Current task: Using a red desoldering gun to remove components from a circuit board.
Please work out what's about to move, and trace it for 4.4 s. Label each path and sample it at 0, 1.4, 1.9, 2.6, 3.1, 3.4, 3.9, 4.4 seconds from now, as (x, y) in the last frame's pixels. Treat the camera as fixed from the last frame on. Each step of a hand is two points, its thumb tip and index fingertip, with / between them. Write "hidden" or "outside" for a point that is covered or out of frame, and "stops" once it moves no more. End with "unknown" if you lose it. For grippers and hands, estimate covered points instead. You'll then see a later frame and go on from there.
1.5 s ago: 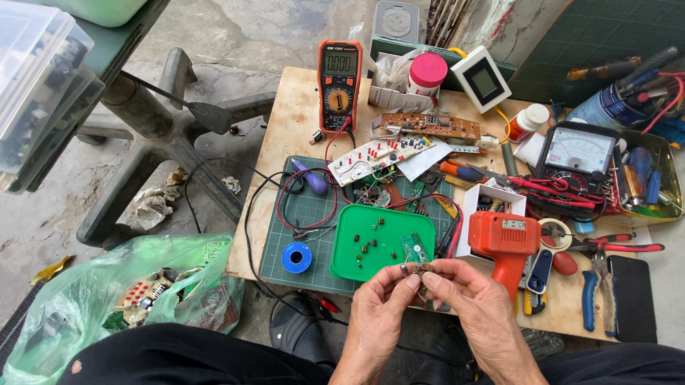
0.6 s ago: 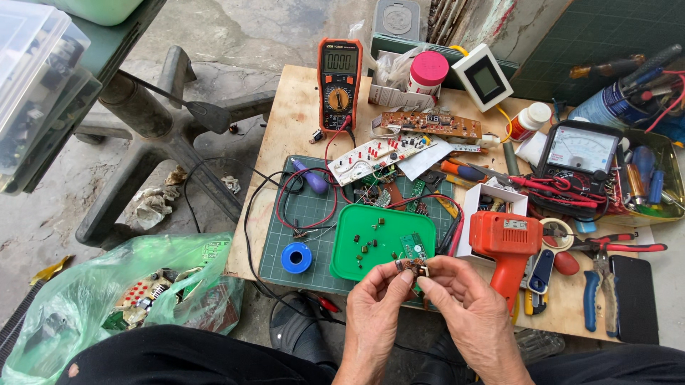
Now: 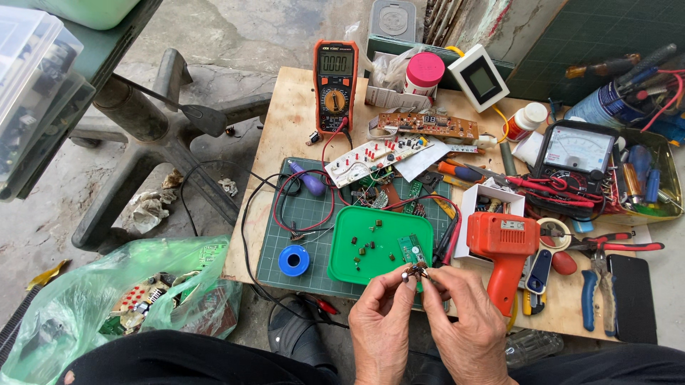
left hand: (412, 281)/(413, 268) (413, 285)/(400, 267) (414, 284)/(399, 265) (414, 283)/(407, 267) (408, 282)/(407, 267) (415, 286)/(410, 270) (397, 279)/(397, 268) (395, 278)/(393, 266)
right hand: (428, 282)/(428, 273) (422, 285)/(425, 267) (430, 283)/(427, 270) (428, 286)/(425, 273) (435, 281)/(425, 271) (428, 283)/(424, 273) (431, 276)/(417, 269) (423, 278)/(410, 271)

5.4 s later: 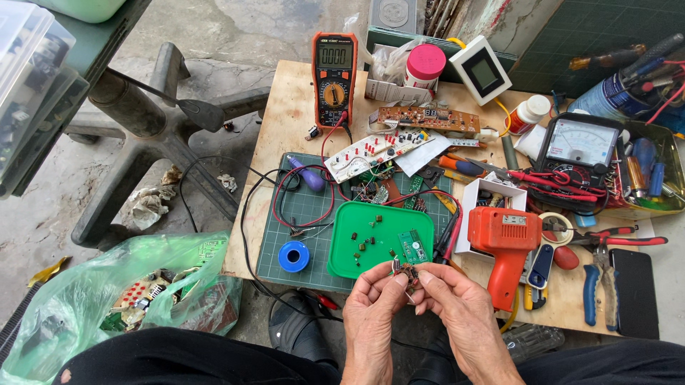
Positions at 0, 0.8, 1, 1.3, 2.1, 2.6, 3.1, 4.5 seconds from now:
small round brown circuit board: (407, 275) (405, 275) (406, 275) (405, 274) (403, 274) (406, 276) (404, 279) (373, 259)
left hand: (401, 277)/(393, 264) (397, 277)/(393, 265) (397, 278)/(392, 266) (397, 276)/(391, 264) (396, 277)/(388, 266) (400, 281)/(403, 267) (396, 274)/(390, 260) (378, 263)/(366, 259)
right hand: (424, 277)/(413, 268) (422, 276)/(412, 268) (422, 277)/(411, 268) (416, 282)/(411, 266) (416, 286)/(410, 266) (412, 287)/(410, 266) (408, 287)/(412, 267) (535, 262)/(547, 259)

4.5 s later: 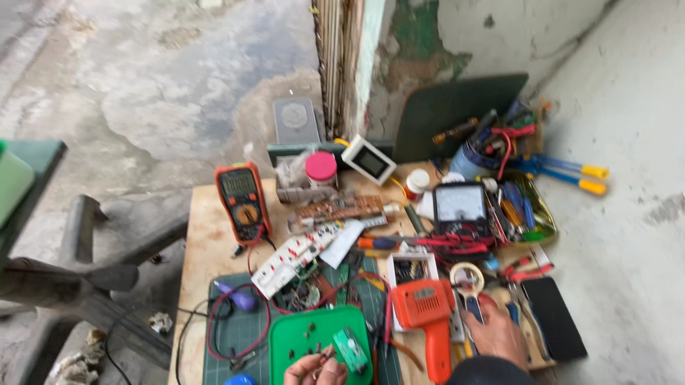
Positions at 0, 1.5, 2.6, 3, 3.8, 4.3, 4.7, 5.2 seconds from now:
small round brown circuit board: (324, 358) (285, 282) hidden hidden hidden hidden hidden hidden
cream and blue magnifying glass: (471, 298) (307, 315) (310, 319) (309, 318) (306, 320) (302, 321) (301, 321) (295, 321)
left hand: (330, 361)/(318, 361) (286, 297)/(283, 285) (289, 288)/(280, 291) (283, 285)/(279, 289) (287, 292)/(277, 291) stops
right hand: (465, 312)/(477, 303) (304, 318)/(292, 318) (312, 324)/(303, 314) (314, 326)/(303, 318) stops

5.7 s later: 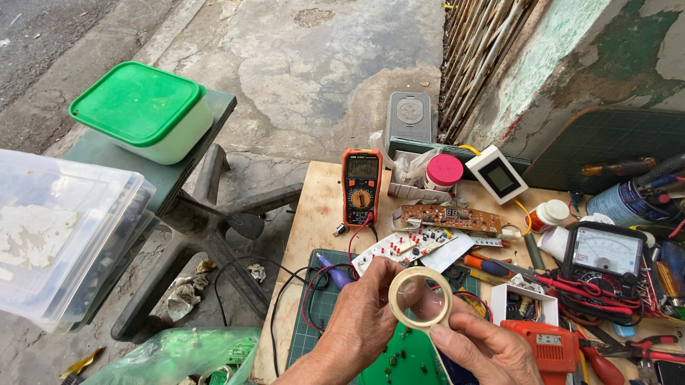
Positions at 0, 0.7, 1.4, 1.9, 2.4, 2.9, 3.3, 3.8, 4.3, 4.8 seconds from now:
small round brown circuit board: hidden hidden (416, 273) (426, 303) outside outside outside outside outside (444, 384)
cream and blue magnifying glass: (435, 327) (437, 328) (589, 301) outside outside outside stops
left hand: (415, 294)/(405, 286) (416, 293)/(407, 286) (416, 278)/(419, 271) (426, 306)/(427, 300) outside/(456, 359) outside outside outside/(440, 378) outside/(460, 380) outside/(434, 367)
right hand: (433, 335)/(419, 321) (433, 334)/(421, 312) (564, 304)/(551, 259) outside outside outside outside outside outside outside/(477, 364)

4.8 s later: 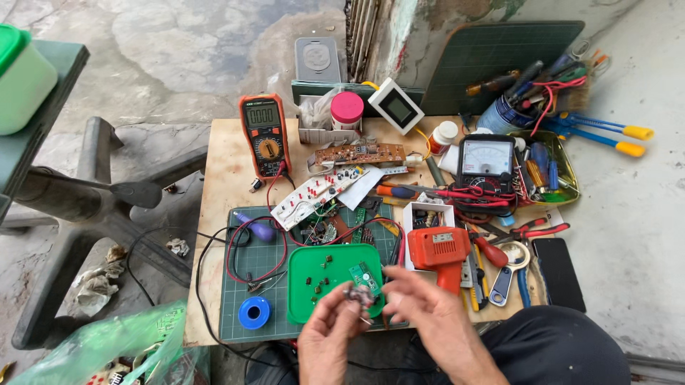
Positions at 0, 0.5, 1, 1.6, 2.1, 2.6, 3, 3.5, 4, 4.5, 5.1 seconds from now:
small round brown circuit board: (360, 296) (332, 291) (341, 289) (347, 290) (347, 291) (349, 293) (346, 292) (346, 290) (338, 291) (349, 291) (349, 291)
orange-handled wire cutters: (400, 289) (400, 289) (406, 292) (408, 309) (401, 342) (388, 331) (397, 343) (404, 339) (396, 326) (388, 325) (386, 322)
left hand: (356, 305)/(351, 285) (330, 302)/(323, 283) (340, 303)/(330, 284) (345, 302)/(334, 282) (342, 301)/(331, 288) (346, 302)/(339, 285) (343, 302)/(337, 286) (346, 304)/(336, 286) (340, 304)/(326, 289) (349, 303)/(339, 288) (349, 304)/(339, 289)
right hand: (393, 298)/(385, 272) (388, 312)/(400, 290) (410, 307)/(407, 298) (405, 311)/(400, 322) (388, 344)/(391, 351) (381, 343)/(383, 319) (399, 340)/(395, 333) (421, 323)/(390, 316) (381, 335)/(361, 319) (380, 330)/(390, 340) (377, 328)/(383, 330)

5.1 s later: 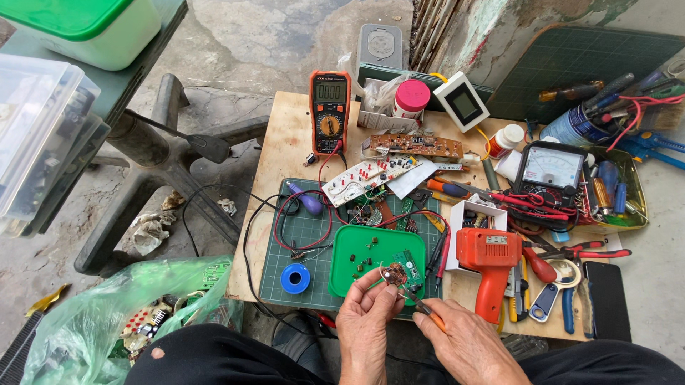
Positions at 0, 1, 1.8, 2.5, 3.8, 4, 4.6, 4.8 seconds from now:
small round brown circuit board: (394, 276) (401, 278) (395, 278) (412, 291) (405, 280) (405, 278) (406, 278) (400, 276)
orange-handled wire cutters: (428, 312) (428, 314) (432, 318) (444, 283) (441, 290) (439, 289) (438, 291) (448, 303)
left hand: (393, 287)/(382, 272) (397, 289)/(391, 274) (388, 282)/(384, 276) (404, 290)/(408, 283) (399, 288)/(403, 275) (395, 285)/(396, 268) (400, 291)/(396, 269) (392, 287)/(390, 268)
right hand: (417, 317)/(420, 321) (406, 318)/(424, 330) (424, 326)/(433, 343) (419, 286)/(416, 286) (418, 287)/(414, 289) (415, 288)/(408, 291) (412, 293)/(411, 295) (426, 306)/(425, 298)

